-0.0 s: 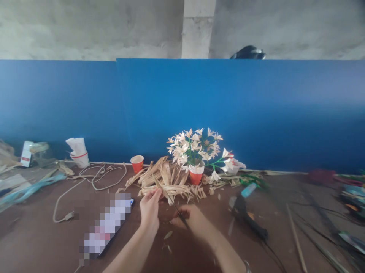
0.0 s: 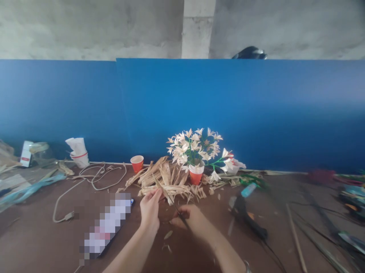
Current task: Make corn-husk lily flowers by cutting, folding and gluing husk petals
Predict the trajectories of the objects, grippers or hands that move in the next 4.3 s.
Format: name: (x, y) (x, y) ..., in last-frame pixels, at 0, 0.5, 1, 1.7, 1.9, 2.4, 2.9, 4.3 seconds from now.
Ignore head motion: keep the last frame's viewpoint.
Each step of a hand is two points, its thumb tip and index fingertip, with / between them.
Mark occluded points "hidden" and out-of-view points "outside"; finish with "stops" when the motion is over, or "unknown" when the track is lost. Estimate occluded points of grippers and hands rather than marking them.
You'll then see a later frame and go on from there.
dark scissors: (184, 220) (183, 220) (183, 220) (186, 217) (186, 218) (187, 218) (188, 218) (192, 221)
narrow corn husk strip: (159, 186) (159, 188) (163, 188) (166, 189) (166, 190) stops
left hand: (163, 189)/(161, 191) (163, 190)/(160, 192) (166, 190)/(164, 192) (167, 190)/(165, 191) (167, 190)/(165, 191) (166, 190)/(165, 192) (168, 189)/(166, 191) (167, 191)/(166, 197)
right hand: (171, 225)/(173, 222) (170, 227)/(172, 221) (170, 223)/(173, 220) (172, 217)/(176, 221) (173, 217)/(176, 221) (173, 219)/(177, 222) (174, 219)/(179, 223) (180, 225)/(183, 228)

